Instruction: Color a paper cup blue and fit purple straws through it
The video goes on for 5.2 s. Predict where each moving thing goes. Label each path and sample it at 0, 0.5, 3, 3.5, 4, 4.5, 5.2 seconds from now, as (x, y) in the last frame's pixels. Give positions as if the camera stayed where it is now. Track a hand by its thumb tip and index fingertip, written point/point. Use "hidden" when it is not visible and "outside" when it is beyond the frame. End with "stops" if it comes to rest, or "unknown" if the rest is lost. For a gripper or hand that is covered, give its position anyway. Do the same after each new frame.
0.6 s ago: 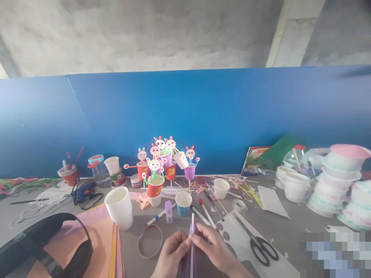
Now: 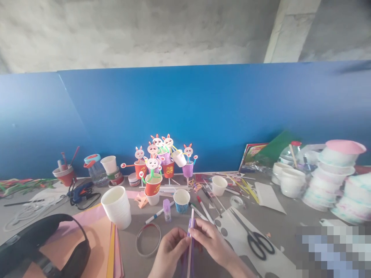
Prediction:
right hand: (188, 227)/(193, 238) (189, 232)/(196, 239) (187, 231)/(194, 237) (187, 231)/(195, 239) (188, 228)/(190, 235) (187, 229)/(190, 240) (186, 239)/(195, 245)

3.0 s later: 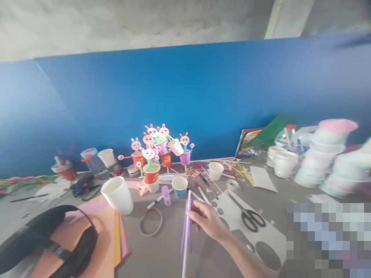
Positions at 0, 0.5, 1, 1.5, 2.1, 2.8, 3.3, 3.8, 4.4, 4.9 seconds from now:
bundle of purple and white straws: (187, 226) (186, 225) (187, 218) (184, 216) (183, 220) (183, 219) (181, 219) (183, 215) (188, 215) (193, 209)
right hand: (184, 212)/(190, 218) (184, 212)/(191, 219) (184, 210)/(186, 216) (183, 211)/(186, 220) (183, 219)/(191, 224) (182, 219)/(189, 223) (180, 219)/(190, 223) (182, 213)/(189, 220) (183, 210)/(188, 215) (189, 201)/(195, 209)

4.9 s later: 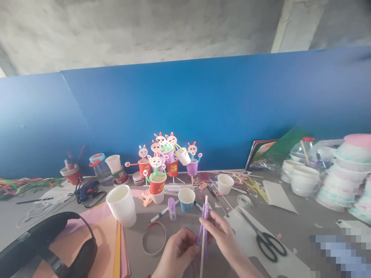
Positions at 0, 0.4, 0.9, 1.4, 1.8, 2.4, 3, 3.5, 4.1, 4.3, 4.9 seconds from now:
bundle of purple and white straws: (204, 228) (204, 226) (215, 217) (220, 216) (220, 216) (225, 224) (227, 232) (218, 232) (211, 236) (213, 234) (209, 231)
blue-colored paper cup: (187, 199) (187, 199) (187, 199) (188, 200) (197, 209) (195, 242) (198, 245) (200, 247) stops
left hand: (202, 245)/(196, 247) (202, 245)/(195, 248) (195, 239)/(192, 242) (183, 200)/(188, 201) (187, 219)/(195, 222) (195, 257)/(182, 216) (194, 259)/(189, 219) (199, 262)/(189, 220) outside/(190, 219) outside/(190, 218) outside/(191, 219)
right hand: (199, 217)/(205, 227) (198, 217)/(202, 225) (211, 208)/(212, 215) (217, 205)/(217, 211) (219, 209)/(216, 210) (224, 218)/(221, 226) (220, 231)/(218, 240) (212, 230)/(209, 236) (204, 234)/(205, 240) (203, 233)/(201, 237) (200, 234)/(199, 237)

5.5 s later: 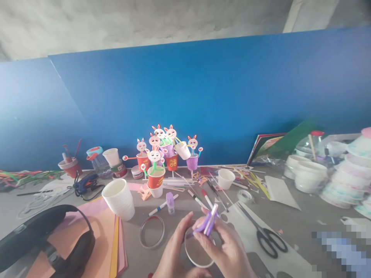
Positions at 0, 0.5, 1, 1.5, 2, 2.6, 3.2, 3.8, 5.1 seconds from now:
bundle of purple and white straws: (208, 224) (208, 239) (208, 246) (211, 247) (206, 241) (201, 232) (198, 233) (198, 233) (197, 221)
left hand: outside/(189, 216) outside/(190, 214) (203, 276)/(189, 215) outside/(190, 214) outside/(190, 219) outside/(198, 234) outside/(198, 242) outside/(200, 239) (205, 273)/(198, 241)
right hand: (197, 231)/(197, 233) (203, 238)/(202, 244) (204, 243)/(205, 249) (204, 244)/(204, 252) (198, 243)/(194, 245) (200, 236)/(197, 241) (198, 239)/(199, 245) (198, 238)/(202, 246) (195, 233)/(200, 240)

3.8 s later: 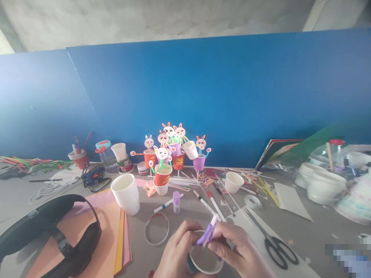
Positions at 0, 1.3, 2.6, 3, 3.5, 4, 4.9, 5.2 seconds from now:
bundle of purple and white straws: (206, 236) (205, 223) (215, 225) (205, 212) (211, 216) (216, 221) (205, 239) (205, 242)
blue-colored paper cup: (205, 256) (205, 257) (207, 255) (196, 246) (204, 248) hidden hidden hidden
left hand: outside/(208, 242) (214, 277)/(206, 243) outside/(198, 219) (185, 225)/(193, 222) (202, 256)/(206, 228) unknown
right hand: (207, 241)/(210, 249) (204, 235)/(208, 243) (205, 230)/(205, 232) (209, 228)/(203, 217) (209, 220)/(209, 226) (214, 216)/(213, 224) (202, 229)/(211, 243) (201, 233)/(210, 245)

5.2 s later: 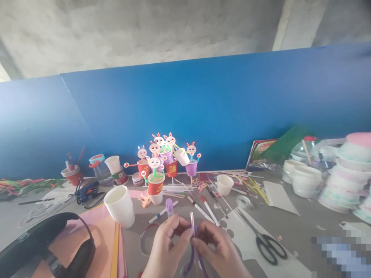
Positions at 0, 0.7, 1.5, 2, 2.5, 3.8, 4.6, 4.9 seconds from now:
left hand: (191, 228)/(192, 236) (197, 227)/(193, 233) (195, 230)/(191, 234) (193, 228)/(189, 238) (194, 229)/(190, 240) (194, 233)/(192, 244) (192, 232)/(191, 244) (190, 230)/(190, 242)
right hand: (191, 236)/(201, 247) (199, 232)/(199, 240) (196, 230)/(197, 239) (195, 232)/(196, 242) (197, 230)/(203, 245) (197, 230)/(205, 248) (198, 233)/(204, 253) (199, 230)/(203, 248)

